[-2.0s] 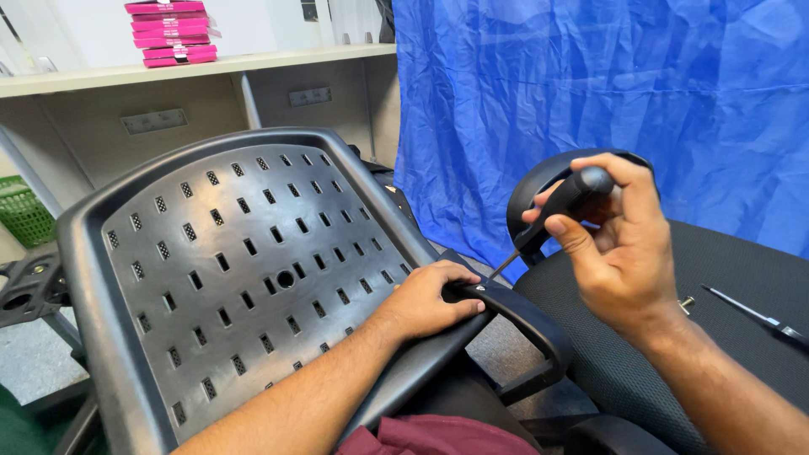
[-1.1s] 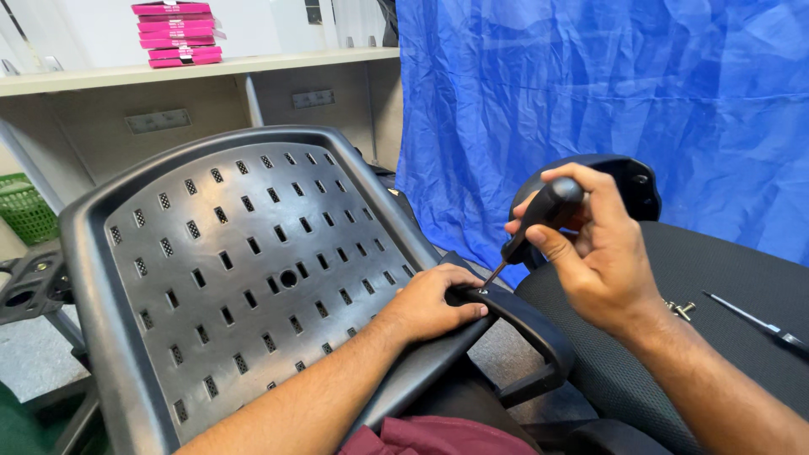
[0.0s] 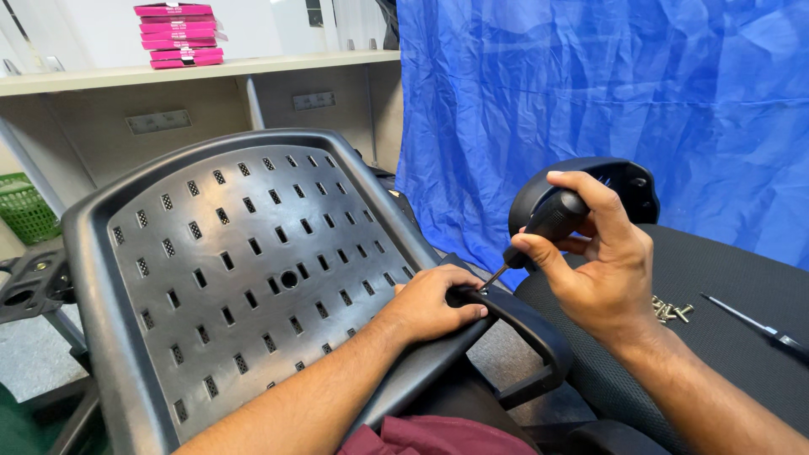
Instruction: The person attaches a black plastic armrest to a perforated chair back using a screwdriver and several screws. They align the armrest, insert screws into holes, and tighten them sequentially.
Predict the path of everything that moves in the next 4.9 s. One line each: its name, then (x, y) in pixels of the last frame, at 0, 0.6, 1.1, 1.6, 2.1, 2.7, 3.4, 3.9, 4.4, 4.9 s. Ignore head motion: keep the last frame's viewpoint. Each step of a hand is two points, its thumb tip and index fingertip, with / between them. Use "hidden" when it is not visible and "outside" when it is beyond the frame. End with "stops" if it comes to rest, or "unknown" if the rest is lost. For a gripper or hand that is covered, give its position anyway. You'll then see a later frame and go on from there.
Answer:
black-handled screwdriver: (533, 235) (532, 242) (523, 248) (511, 233) (508, 232) (514, 231) (513, 231) (487, 226) (490, 235) (506, 240)
right hand: (520, 239)/(554, 176) (513, 249)/(550, 177) (503, 259)/(527, 201) (504, 239)/(502, 184) (492, 231)/(492, 182) (513, 230)/(499, 168) (508, 231)/(495, 167) (484, 215)/(463, 180) (512, 229)/(460, 201) (523, 241)/(489, 204)

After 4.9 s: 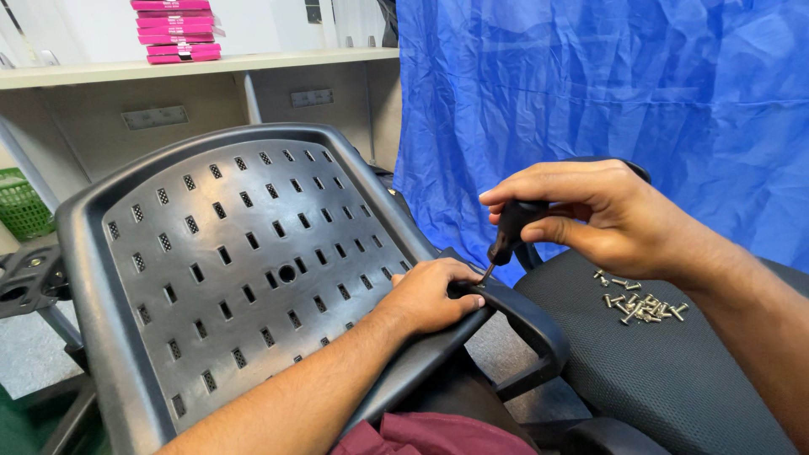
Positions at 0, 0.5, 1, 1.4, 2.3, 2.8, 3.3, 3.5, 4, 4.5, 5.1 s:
black-handled screwdriver: (508, 234) (503, 220) (512, 219) (508, 218) (519, 225) (502, 224) (523, 234) (532, 222) (531, 230) (528, 221) (731, 214)
black plastic armrest: (536, 322) (535, 322) (536, 323) (536, 321) (536, 319) (536, 319) (535, 320) (535, 319) (537, 321) (535, 321) (548, 305)
left hand: (479, 305)/(478, 281) (478, 304)/(479, 282) (479, 304)/(479, 281) (480, 305)/(480, 281) (478, 301)/(480, 280) (477, 302)/(477, 280) (476, 303)/(482, 281) (476, 302)/(483, 280) (476, 302)/(480, 284) (478, 302)/(479, 279) (480, 270)/(475, 265)
right hand: (525, 236)/(491, 198) (518, 207)/(493, 158) (525, 215)/(507, 156) (504, 223)/(499, 161) (531, 230)/(510, 178) (504, 220)/(490, 174) (544, 234)/(538, 201) (546, 224)/(546, 183) (560, 227)/(544, 193) (528, 219)/(534, 169) (739, 205)/(771, 185)

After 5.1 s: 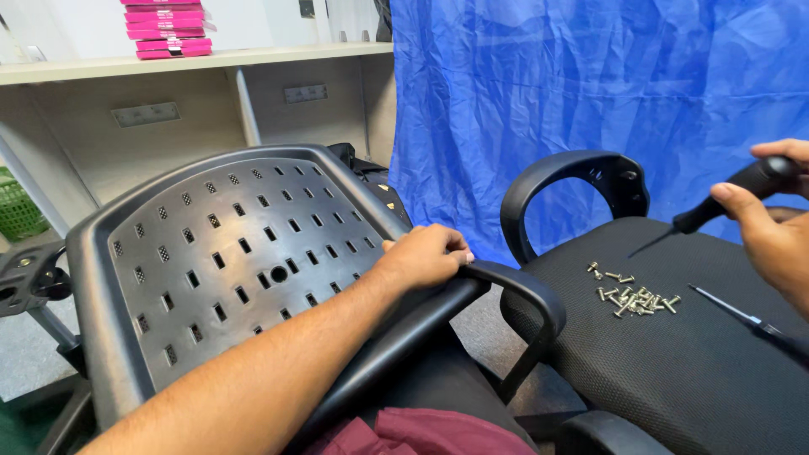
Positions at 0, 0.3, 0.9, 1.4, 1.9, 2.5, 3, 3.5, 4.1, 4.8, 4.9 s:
black-handled screwdriver: (720, 202) (770, 255) (734, 321) (746, 330) stops
long black screwdriver with blue collar: (762, 325) (762, 325) (762, 325) (762, 325) hidden hidden outside (782, 310) (634, 237) (577, 228) (578, 232)
black plastic armrest: (537, 297) (540, 302) (546, 305) (542, 301) (546, 304) (532, 298) (541, 311) (544, 328) (531, 321) stops
perforated black chair back: (255, 274) (260, 273) (271, 268) (245, 281) (256, 275) (274, 267) (281, 276) stops
small silver screw: hidden hidden hidden (468, 265) (473, 267) (480, 271) (482, 282) (484, 293) (479, 289) stops
left hand: (469, 262)/(465, 258) (469, 265)/(456, 257) (470, 265)/(472, 257) (453, 260)/(455, 253) (447, 284)/(450, 264) (473, 270)/(472, 267) (483, 280)/(495, 274) (480, 289)/(503, 289) (471, 310)/(505, 292) (480, 324)/(499, 291) (480, 326)/(500, 292)
right hand: (727, 193)/(759, 172) (769, 257)/(790, 260) (719, 352)/(730, 333) (518, 256)/(512, 254) (479, 258)/(480, 269) (575, 264)/(577, 269) (791, 401)/outside (791, 338)/outside (613, 173)/(620, 146) (543, 170)/(535, 160) (547, 175)/(534, 166)

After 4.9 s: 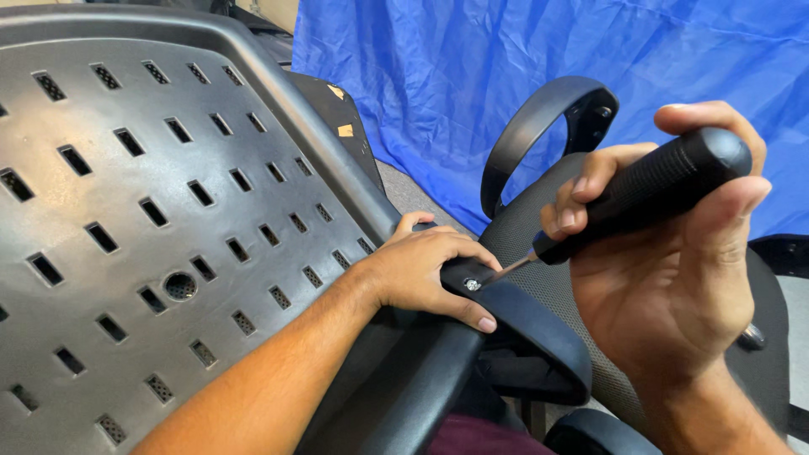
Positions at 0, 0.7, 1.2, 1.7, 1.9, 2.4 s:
long black screwdriver with blue collar: (609, 212) (618, 216) (611, 226) (576, 215) (556, 215) (565, 219)
left hand: (483, 337)/(492, 276) (483, 325)/(481, 276) (479, 318)/(476, 282) (474, 321)/(469, 283) stops
right hand: (759, 210)/(664, 156) (774, 228)/(697, 166) (759, 237)/(688, 180) (588, 197)/(690, 117) (598, 204)/(627, 108) (614, 213)/(637, 131)

